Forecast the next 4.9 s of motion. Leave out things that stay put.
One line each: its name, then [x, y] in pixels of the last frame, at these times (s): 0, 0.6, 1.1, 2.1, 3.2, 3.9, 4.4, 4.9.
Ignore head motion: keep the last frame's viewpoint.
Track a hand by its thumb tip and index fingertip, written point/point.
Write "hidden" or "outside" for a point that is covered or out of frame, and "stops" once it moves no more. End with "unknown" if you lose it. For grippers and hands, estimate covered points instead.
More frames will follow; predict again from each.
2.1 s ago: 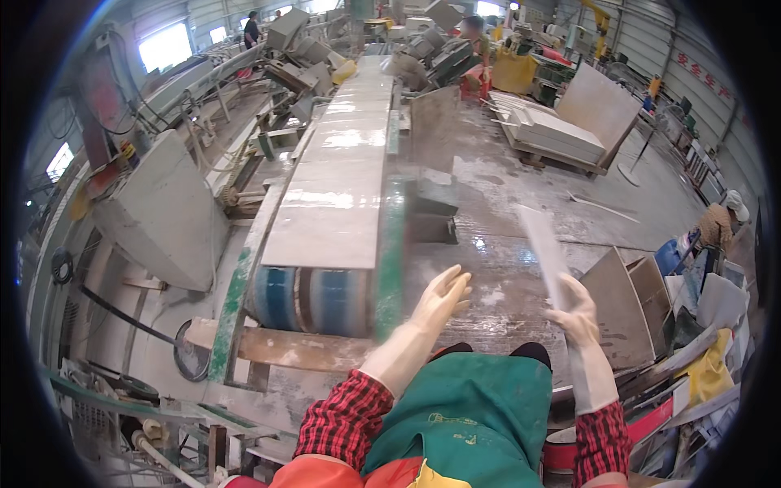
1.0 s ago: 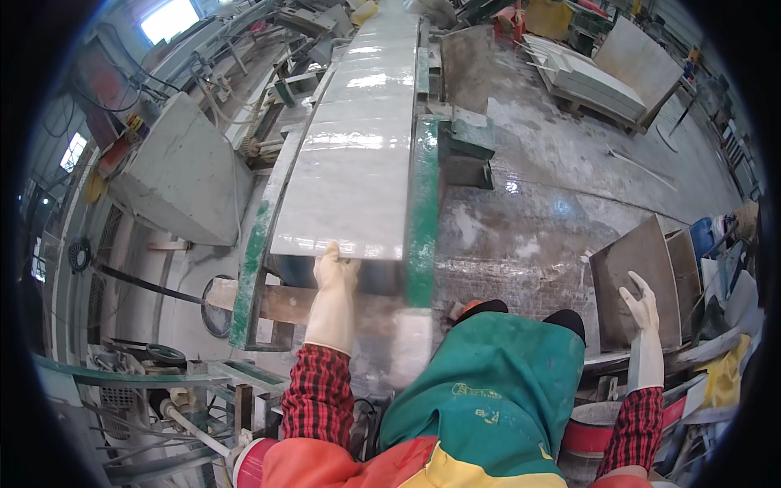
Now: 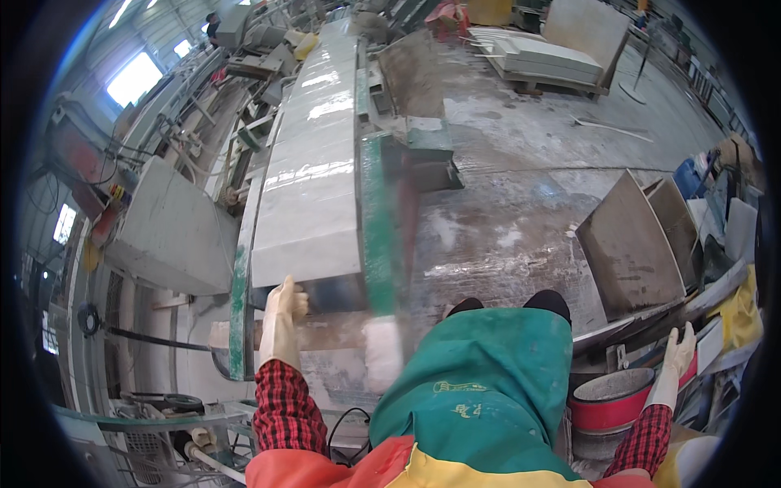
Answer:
white rectangular stone tile: [305, 261] [308, 245] stops
left hand: [287, 276]/[300, 290] [402, 247]/[398, 223] [399, 249]/[394, 227] unknown
right hand: [679, 331]/[691, 321] [692, 361]/[697, 366] [696, 353]/[695, 362] [689, 356]/[698, 361] [684, 359]/[694, 363] [680, 362]/[691, 366] [678, 364]/[688, 368] [675, 367]/[685, 371]

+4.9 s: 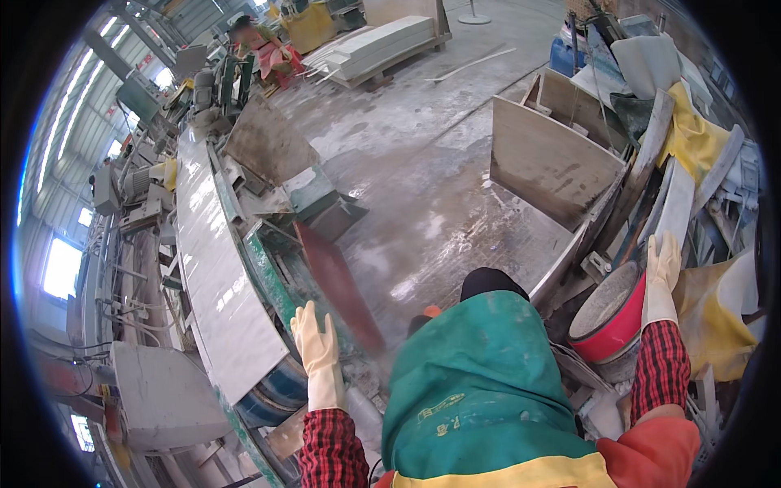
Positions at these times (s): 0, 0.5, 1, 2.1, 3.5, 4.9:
white rectangular stone tile: [674, 215] [674, 215] [674, 215] [648, 258] [668, 255] [268, 407]
left hand: [325, 319]/[309, 305] [326, 317]/[311, 304] [326, 317]/[310, 304] [320, 318]/[308, 304] [330, 317]/[313, 304] [280, 409]/[274, 405]
right hand: [655, 238]/[669, 232] [654, 243]/[667, 235] [649, 250]/[663, 243] [644, 253]/[657, 240] [629, 287]/[664, 279] [359, 281]/[332, 251]

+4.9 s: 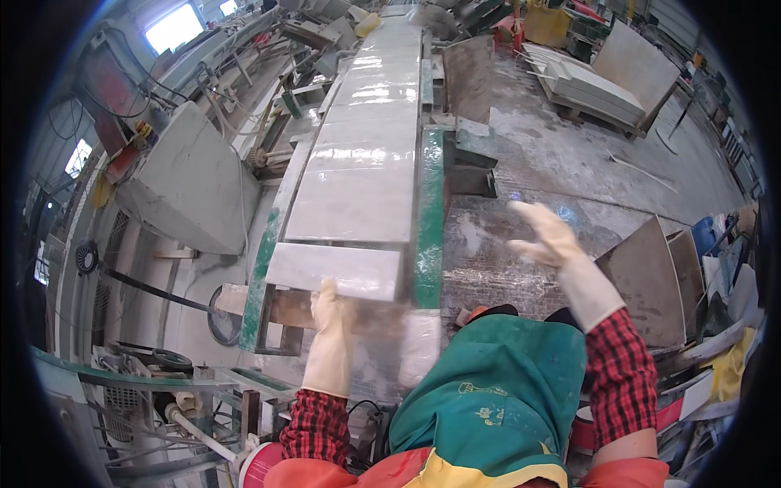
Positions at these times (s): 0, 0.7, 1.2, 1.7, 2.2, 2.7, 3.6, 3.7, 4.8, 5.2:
white rectangular stone tile: [334, 271] [346, 274] [339, 317] [344, 313] stops
left hand: [330, 280]/[325, 272] [337, 283]/[333, 279] [329, 322]/[332, 319] [343, 265]/[342, 264] [425, 61]/[412, 47] [423, 34]/[407, 32] [327, 222]/[299, 229] [327, 221]/[299, 229] [367, 233]/[345, 216] [368, 229]/[348, 214]
right hand: [520, 245]/[521, 206] [636, 331]/[648, 314] [635, 341]/[646, 326] [674, 377]/[685, 374] [669, 394]/[675, 398] [671, 398]/[677, 400] [665, 404]/[674, 406] [665, 405]/[673, 406] [658, 403]/[670, 403] [657, 401]/[669, 403]

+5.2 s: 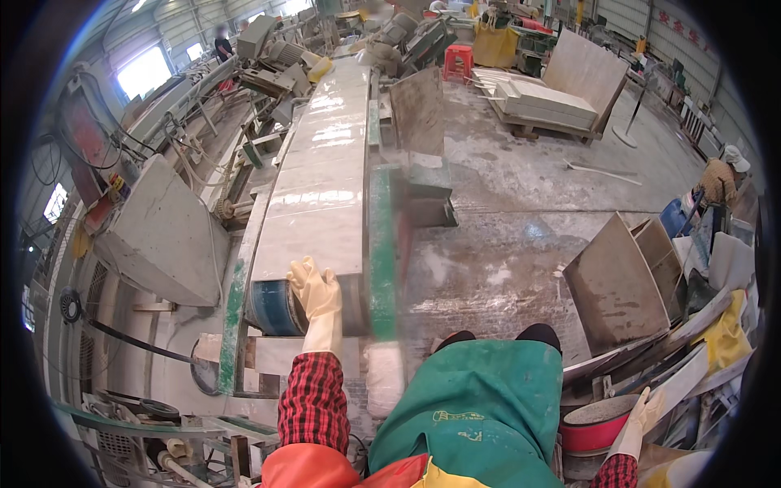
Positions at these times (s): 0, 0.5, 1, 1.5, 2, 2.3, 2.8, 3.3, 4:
white rectangular stone tile: [680, 383] [679, 383] [677, 385] [686, 375] [555, 229] [354, 269] [304, 300] [306, 284] [308, 281]
left hand: [327, 272]/[307, 259] [312, 293]/[297, 278] [325, 285]/[309, 270] [325, 284]/[310, 270] [352, 279]/[345, 264] [344, 283]/[352, 270] [296, 309]/[291, 303] [299, 292]/[294, 288] [289, 288]/[295, 288]
right hand: [649, 390]/[663, 389] [649, 391]/[669, 395] [647, 393]/[668, 393] [682, 370]/[690, 365] [561, 280]/[571, 237] [420, 308]/[393, 274] [467, 294]/[459, 261] [589, 303]/[594, 276] [606, 327]/[616, 304]

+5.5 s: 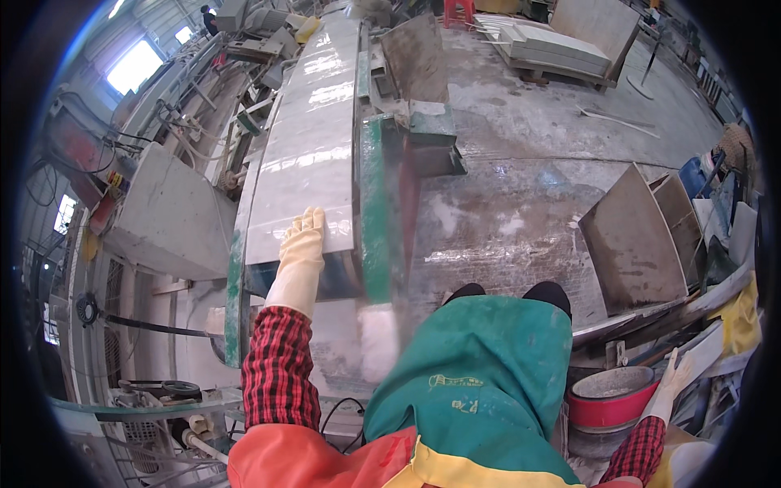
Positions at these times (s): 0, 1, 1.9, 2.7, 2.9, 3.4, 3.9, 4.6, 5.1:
white rectangular stone tile: [299, 239] [302, 232] [301, 228] [305, 224] [303, 224] [304, 214] stops
white rectangular stone tile: [696, 360] [696, 360] [698, 365] [679, 380] [678, 377] [686, 376] [516, 159] [308, 261] [310, 256]
left hand: [312, 252]/[317, 208] [321, 251]/[320, 203] [316, 247]/[321, 200] [321, 241]/[324, 197] [319, 240]/[322, 197] [322, 229]/[311, 216] [380, 219]/[391, 211] [296, 264]/[297, 261] [300, 258]/[297, 259]

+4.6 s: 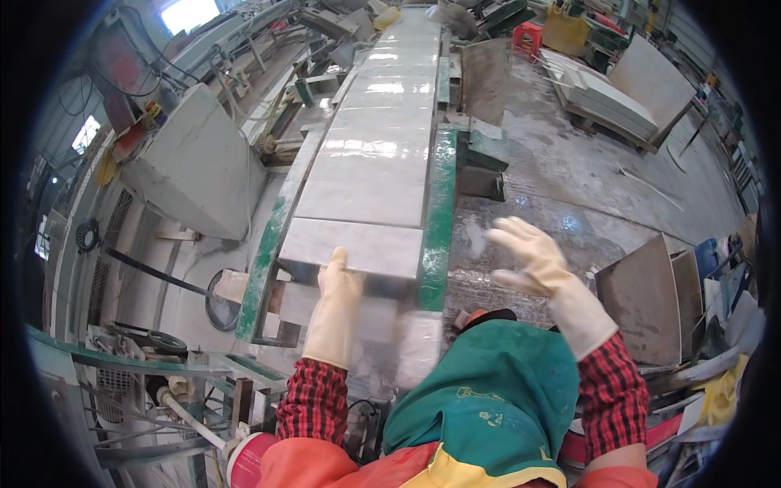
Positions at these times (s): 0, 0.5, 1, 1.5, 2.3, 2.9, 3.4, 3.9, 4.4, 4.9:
white rectangular stone tile: [350, 249] [351, 243] [349, 239] [351, 238] [353, 234] [349, 231] [346, 228] [346, 226] [349, 222] [353, 220]
left hand: [341, 248]/[339, 246] [344, 243]/[337, 243] [340, 238]/[336, 238] [334, 243]/[343, 241] [367, 245]/[386, 206] [357, 242]/[383, 203] [355, 241]/[376, 204] [361, 231]/[378, 200] [374, 216]/[372, 197] [360, 233]/[383, 196]
right hand: [506, 272]/[499, 235] [622, 318]/[632, 292] [622, 336]/[633, 313] [628, 351]/[639, 331] [670, 405]/[682, 405] [662, 414]/[671, 413] [671, 422]/[678, 425] [663, 425]/[672, 428] stops

